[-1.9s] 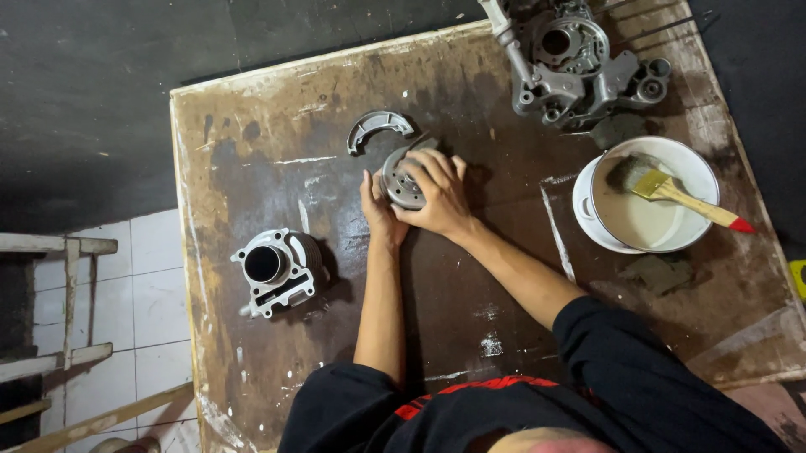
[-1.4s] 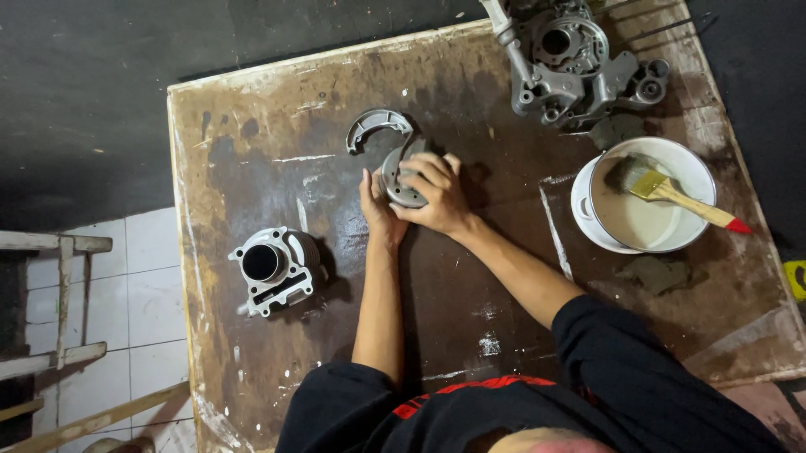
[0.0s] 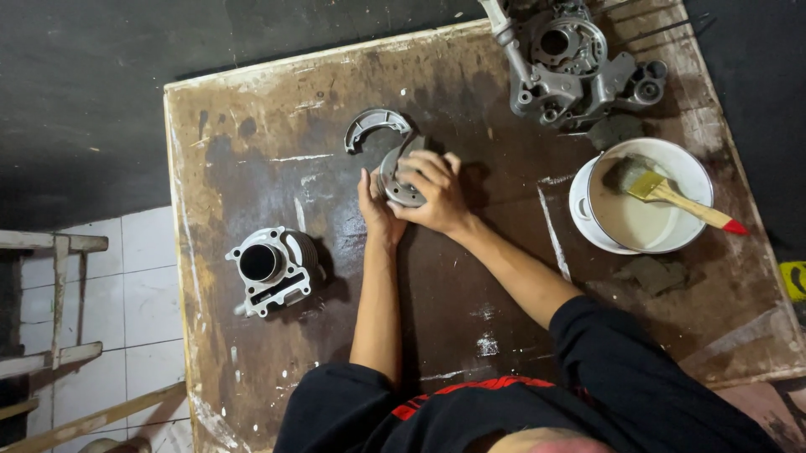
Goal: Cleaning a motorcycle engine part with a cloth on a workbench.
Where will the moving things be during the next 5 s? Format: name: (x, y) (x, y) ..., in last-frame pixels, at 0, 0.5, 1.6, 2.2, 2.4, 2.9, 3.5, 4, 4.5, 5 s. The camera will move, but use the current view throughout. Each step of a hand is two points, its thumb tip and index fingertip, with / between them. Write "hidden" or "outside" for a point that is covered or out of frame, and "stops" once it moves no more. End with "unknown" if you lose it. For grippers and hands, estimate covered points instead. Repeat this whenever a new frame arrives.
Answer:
round metal flywheel: (408, 176) (408, 177) (408, 178) (408, 177) (408, 178) (401, 172) (392, 166) stops
left hand: (360, 171)/(391, 159) (360, 171)/(389, 160) (361, 173)/(391, 166) (360, 172)/(391, 160) (361, 172)/(390, 161) (350, 180)/(377, 159) stops
right hand: (395, 204)/(400, 176) (395, 205)/(400, 177) (396, 205)/(398, 182) (396, 205)/(402, 180) (394, 204)/(399, 175) (392, 207)/(400, 178) (392, 199)/(411, 160) (397, 203)/(407, 183) (396, 203)/(407, 174) (400, 192)/(406, 183)

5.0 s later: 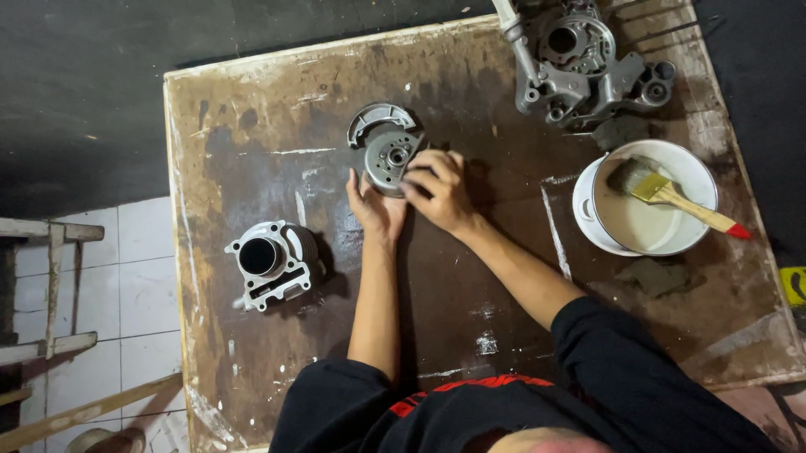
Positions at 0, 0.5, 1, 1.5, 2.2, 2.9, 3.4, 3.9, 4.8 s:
small gray abrasive cloth: (418, 151) (420, 151) (412, 167) (419, 154) (423, 141) (420, 143) (423, 134) (419, 140) (417, 131)
right hand: (403, 186)/(409, 177) (399, 196)/(403, 176) (395, 203)/(398, 184) (402, 193)/(405, 173) (409, 180)/(415, 163) (410, 180)/(412, 166) (408, 176)/(414, 153) (410, 179)/(414, 161) (406, 177)/(413, 146)

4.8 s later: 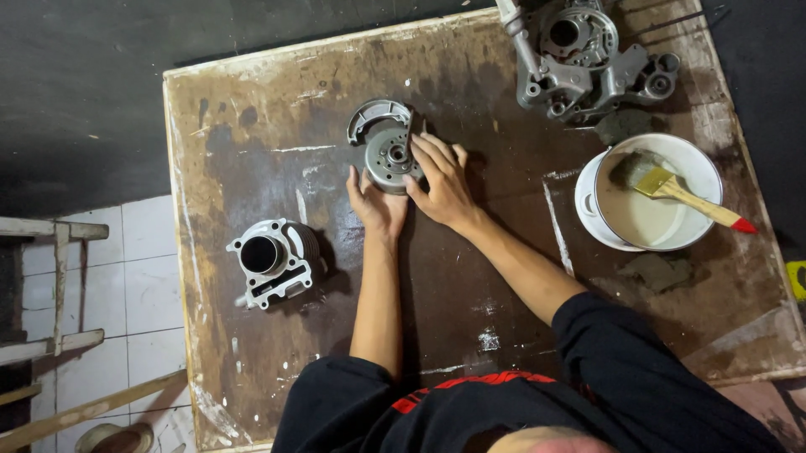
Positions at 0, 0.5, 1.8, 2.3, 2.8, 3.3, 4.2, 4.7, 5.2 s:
right hand: (406, 175)/(413, 144) (405, 177)/(414, 152) (407, 178)/(414, 152) (400, 184)/(410, 142) (393, 197)/(410, 148) (392, 195)/(409, 140) (396, 195)/(411, 155) (397, 194)/(413, 152) (399, 196)/(412, 168)

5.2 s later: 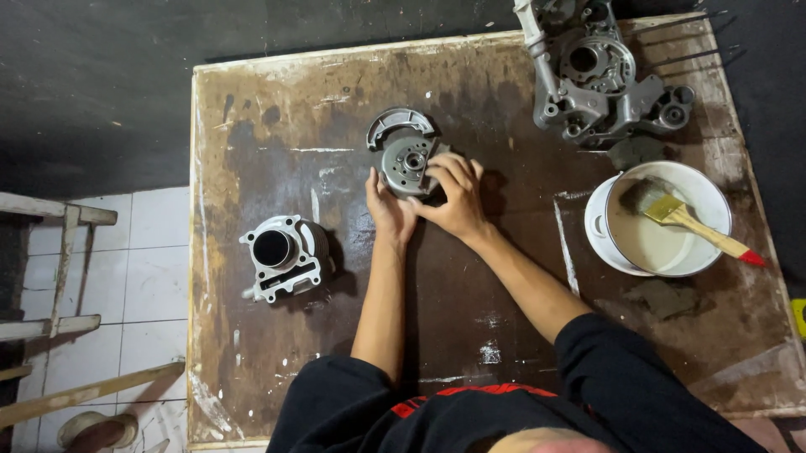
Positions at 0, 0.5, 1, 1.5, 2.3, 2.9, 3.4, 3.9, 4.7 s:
right hand: (413, 201)/(428, 174) (413, 198)/(430, 165) (413, 201)/(428, 173) (411, 199)/(429, 155) stops

